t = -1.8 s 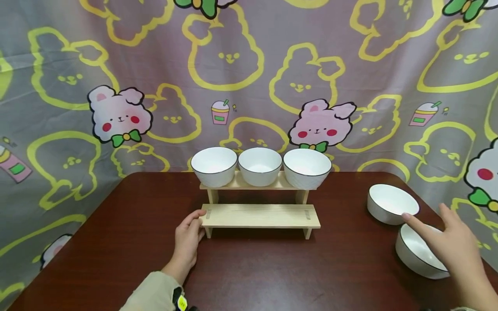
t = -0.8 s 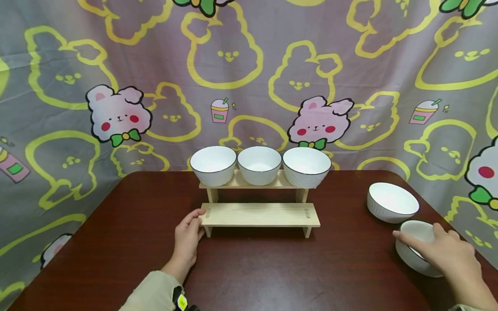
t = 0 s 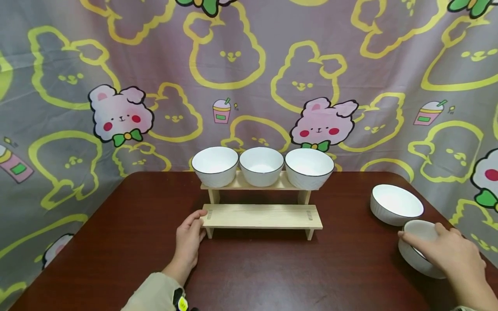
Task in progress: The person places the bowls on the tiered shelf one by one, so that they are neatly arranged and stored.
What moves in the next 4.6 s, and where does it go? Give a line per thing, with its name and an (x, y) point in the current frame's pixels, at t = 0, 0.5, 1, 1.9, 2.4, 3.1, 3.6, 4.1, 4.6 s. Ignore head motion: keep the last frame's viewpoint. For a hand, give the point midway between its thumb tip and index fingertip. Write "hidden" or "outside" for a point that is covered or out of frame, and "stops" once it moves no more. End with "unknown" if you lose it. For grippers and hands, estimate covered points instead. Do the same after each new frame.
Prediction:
white bowl with dark rim: (425, 249) (422, 239) (414, 225) (377, 211) (347, 208) (300, 212) (271, 214) (251, 217) (238, 215)
right hand: (422, 229) (420, 217) (411, 204) (366, 194) (333, 193) (285, 199) (256, 206) (236, 208) (224, 207)

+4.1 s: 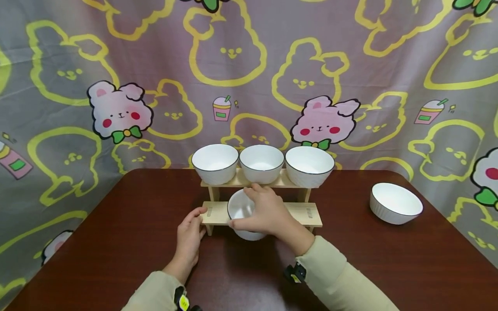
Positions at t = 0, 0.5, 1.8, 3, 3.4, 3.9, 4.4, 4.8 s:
white bowl with dark rim: (251, 214) (238, 213) stops
right hand: (237, 206) (224, 204) (221, 201) (255, 176) (290, 160) (342, 152) (379, 162) (400, 174)

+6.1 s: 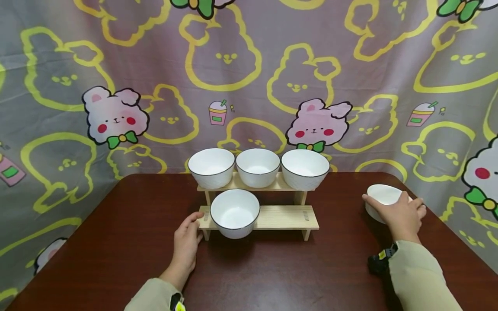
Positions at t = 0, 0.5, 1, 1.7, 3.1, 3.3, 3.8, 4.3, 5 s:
white bowl with dark rim: (390, 204) (389, 205) (391, 201) (388, 182) (355, 168) (345, 174) (320, 190) (301, 209) (290, 223)
right hand: (388, 197) (388, 199) (389, 196) (387, 175) (355, 155) (345, 161) (318, 181) (299, 203) (287, 217)

